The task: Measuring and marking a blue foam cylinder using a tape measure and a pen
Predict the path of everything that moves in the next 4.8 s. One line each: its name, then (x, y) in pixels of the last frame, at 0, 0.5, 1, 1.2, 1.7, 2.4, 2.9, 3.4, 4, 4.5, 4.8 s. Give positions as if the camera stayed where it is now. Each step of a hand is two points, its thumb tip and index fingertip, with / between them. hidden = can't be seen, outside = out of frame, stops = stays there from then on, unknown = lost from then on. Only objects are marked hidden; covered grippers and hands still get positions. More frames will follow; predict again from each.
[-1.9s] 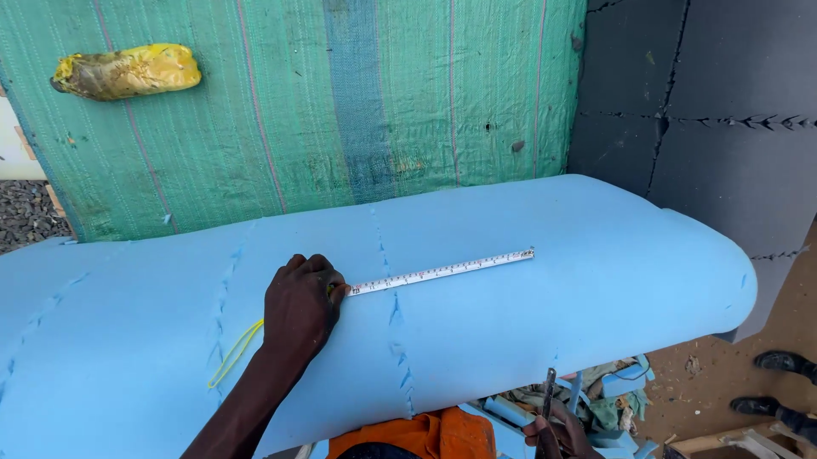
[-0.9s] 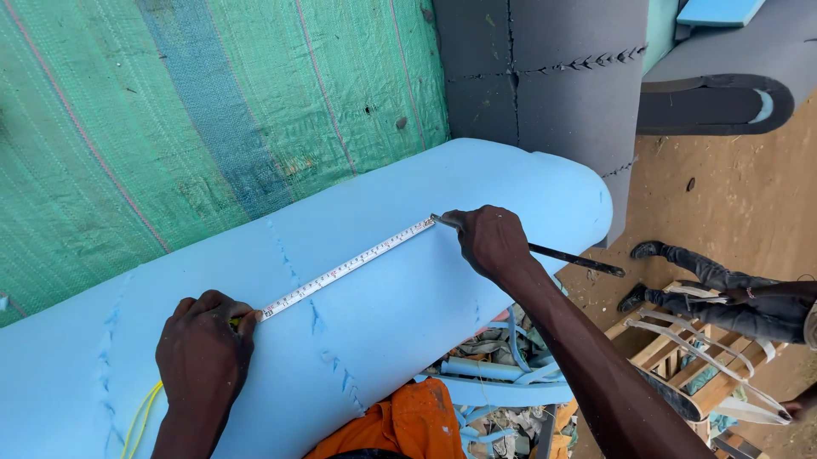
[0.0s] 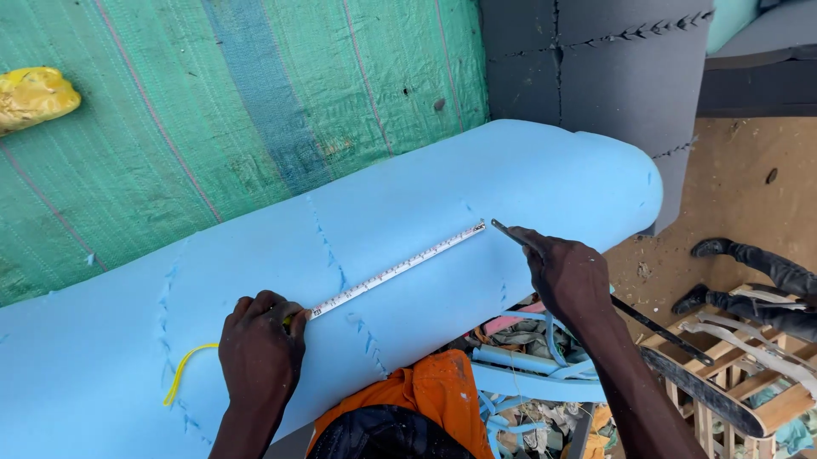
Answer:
yellow tape measure with white tape: (383, 277) (385, 275) (384, 273) (382, 273) (394, 308) (385, 294) (343, 173) (335, 182) (340, 188) (332, 198) (333, 198)
dark hacksaw blade: (600, 292) (588, 291) (585, 283) (587, 284) (604, 323) (622, 384) (572, 345) (469, 228) (420, 132) (488, 144) (480, 146)
left hand: (301, 311)/(303, 314) (305, 311)/(306, 312) (302, 311)/(303, 310) (301, 312)/(302, 310) (318, 348)/(314, 347) (303, 341)/(301, 337) (271, 198)/(271, 199) (280, 202)/(281, 203) (278, 209)/(281, 214) (276, 216)/(273, 221) (277, 215)/(274, 220)
right hand: (531, 248)/(515, 227) (524, 250)/(507, 231) (521, 245)/(500, 224) (521, 249)/(501, 228) (540, 281)/(519, 257) (556, 339)/(533, 312) (519, 309)/(502, 282) (445, 227)/(433, 206) (384, 127)/(369, 113) (432, 155)/(442, 149) (425, 160)/(428, 155)

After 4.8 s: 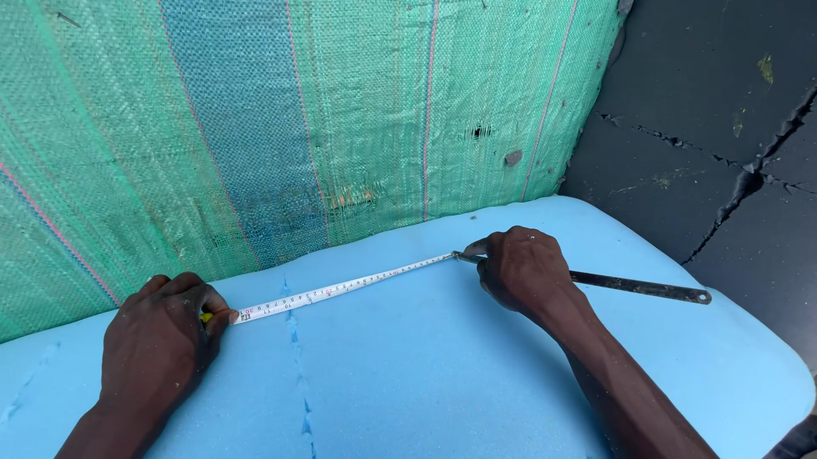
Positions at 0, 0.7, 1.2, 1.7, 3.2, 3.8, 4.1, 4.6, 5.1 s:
yellow tape measure with white tape: (329, 292) (317, 255) (320, 255) (318, 254) (333, 293) (333, 302) (335, 299) (338, 360) (353, 358)
dark hacksaw blade: (578, 277) (582, 288) (571, 270) (516, 218) (600, 280) (606, 275) (593, 272) (666, 360) (607, 337)
left hand: (227, 315)/(219, 324) (227, 274)/(222, 281) (237, 272)/(230, 279) (233, 272)/(228, 282) (227, 328)/(225, 339) (232, 330)/(226, 344) (229, 330)/(229, 343) (207, 415)/(205, 414) (223, 403)/(226, 416)
right hand: (484, 262)/(487, 250) (495, 247)/(501, 255) (494, 235)/(507, 251) (445, 204)/(447, 212) (503, 263)/(489, 248) (501, 277)/(481, 267) (495, 268)/(481, 261) (555, 308)/(528, 276) (539, 319)/(514, 280)

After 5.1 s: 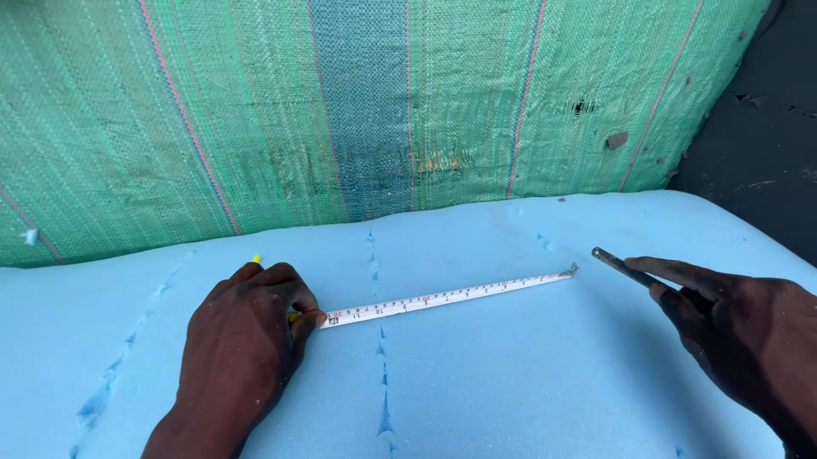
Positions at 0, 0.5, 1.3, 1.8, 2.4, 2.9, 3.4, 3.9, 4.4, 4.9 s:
yellow tape measure with white tape: (426, 301) (405, 303) (411, 335) (413, 340) (409, 312) (468, 380) (466, 396) (429, 370) (406, 331) (400, 321)
dark hacksaw blade: (721, 321) (784, 357) outside outside outside outside outside outside outside outside
left hand: (310, 314)/(311, 326) (289, 317)/(299, 318) (287, 355)/(287, 352) (286, 356)/(288, 350) (287, 330)/(282, 329) (326, 386)/(322, 394) (316, 413)/(310, 419) (297, 388)/(286, 391) (275, 357)/(264, 357) (273, 350)/(258, 352)
right hand: (634, 292)/(607, 251) (627, 296)/(611, 290) (722, 387)/(675, 341) (697, 381)/(661, 343) (708, 384)/(694, 376) (789, 441)/(777, 422) outside/(745, 413) (747, 436)/(712, 395) outside (739, 436)/(697, 388)

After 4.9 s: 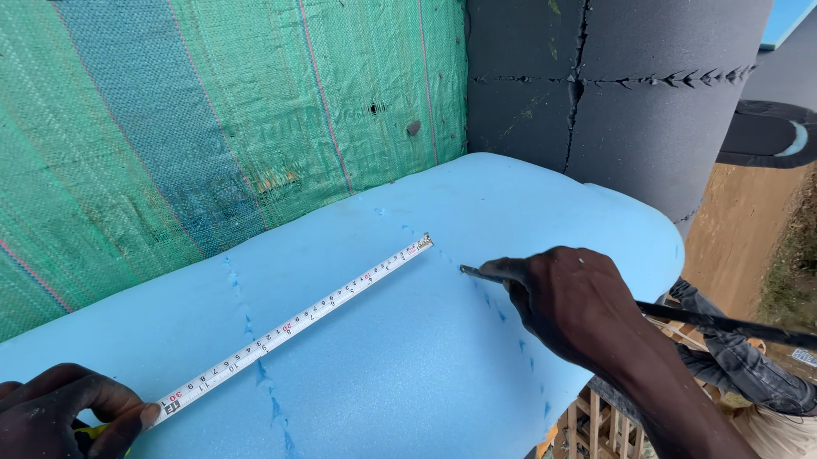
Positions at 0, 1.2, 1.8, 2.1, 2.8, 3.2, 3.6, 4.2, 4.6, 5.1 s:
yellow tape measure with white tape: (283, 331) (249, 302) (244, 270) (240, 248) (239, 233) (232, 217) (207, 208) (438, 438) (545, 387) (538, 347)
dark hacksaw blade: (641, 307) (433, 168) (489, 190) (579, 247) outside outside outside outside outside outside
left hand: (152, 408)/(135, 419) (134, 409)/(121, 415) (128, 366)/(141, 381) (131, 336)/(137, 353) (140, 310)/(121, 312) (137, 289)/(108, 297) (116, 274)/(74, 289) outside outside (465, 393)/(460, 402)
right hand: (515, 281)/(490, 266) (369, 185)/(375, 184) (423, 205)/(406, 208) (486, 246)/(460, 238) (583, 441)/(566, 400) (593, 438)/(583, 404) (580, 436)/(562, 404) outside/(535, 457) (578, 456)/(574, 431) outside/(599, 435)

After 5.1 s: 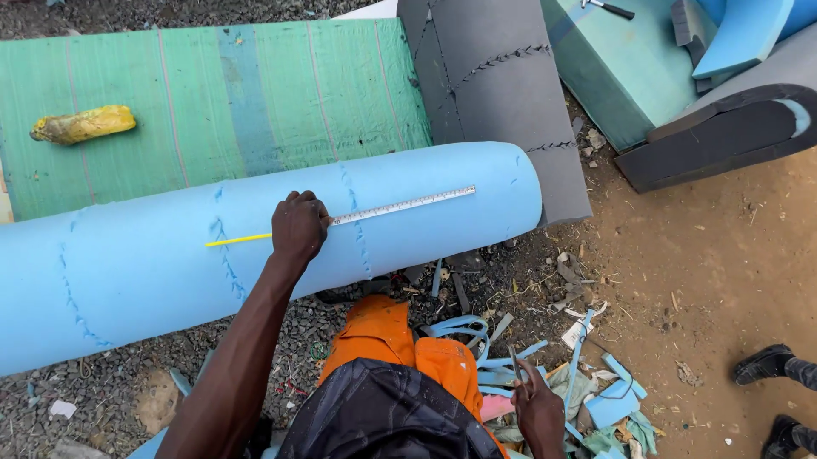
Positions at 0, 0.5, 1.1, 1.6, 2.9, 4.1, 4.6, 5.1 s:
yellow tape measure with white tape: (389, 208) (376, 220) (372, 224) (377, 224) (377, 221) (388, 258) (390, 265) (387, 264)
dark hacksaw blade: (530, 395) (514, 314) (504, 298) (502, 296) (490, 254) (505, 310) (531, 316) (495, 297)
left hand: (327, 217)/(323, 221) (318, 229)/(312, 232) (313, 233)/(307, 239) (318, 233)/(310, 237) (317, 231)/(309, 237) (330, 269)/(322, 269) (336, 276)/(327, 278) (332, 271)/(322, 282)
right hand: (518, 377)/(517, 358) (502, 296)/(500, 275) (496, 282)/(492, 262) (495, 278)/(489, 258) (479, 227)/(474, 210) (499, 289)/(494, 272) (522, 307)/(520, 286) (490, 275)/(490, 268)

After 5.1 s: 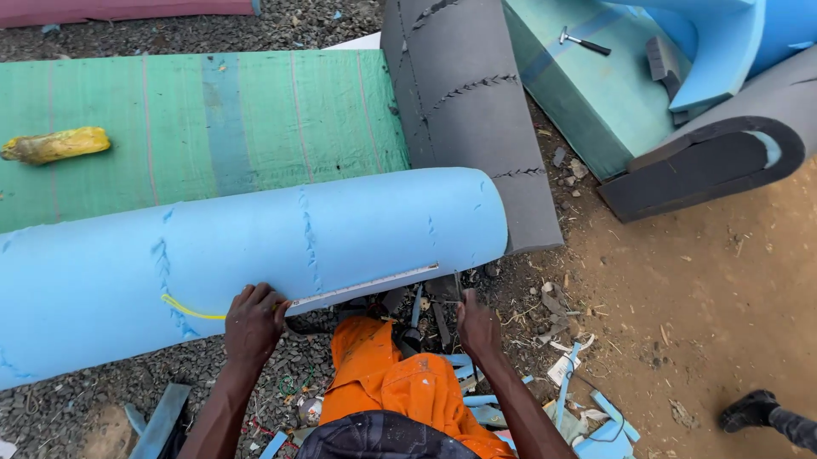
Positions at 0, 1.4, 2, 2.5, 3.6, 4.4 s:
yellow tape measure with white tape: (351, 289) (356, 292) (339, 202) (330, 203) (327, 206) (329, 224)
dark hacksaw blade: (467, 325) (471, 363) (485, 329) (459, 266) (485, 237) (480, 264)
left hand: (292, 296)/(282, 307) (295, 301)/(288, 310) (276, 209)/(268, 210) (268, 215)/(264, 217) (261, 213)/(256, 221) (259, 235)/(256, 238)
right hand: (462, 302)/(463, 294) (456, 337)/(459, 320) (471, 299)/(478, 294) (447, 233)/(447, 237) (441, 215)/(434, 207) (440, 236)/(433, 222)

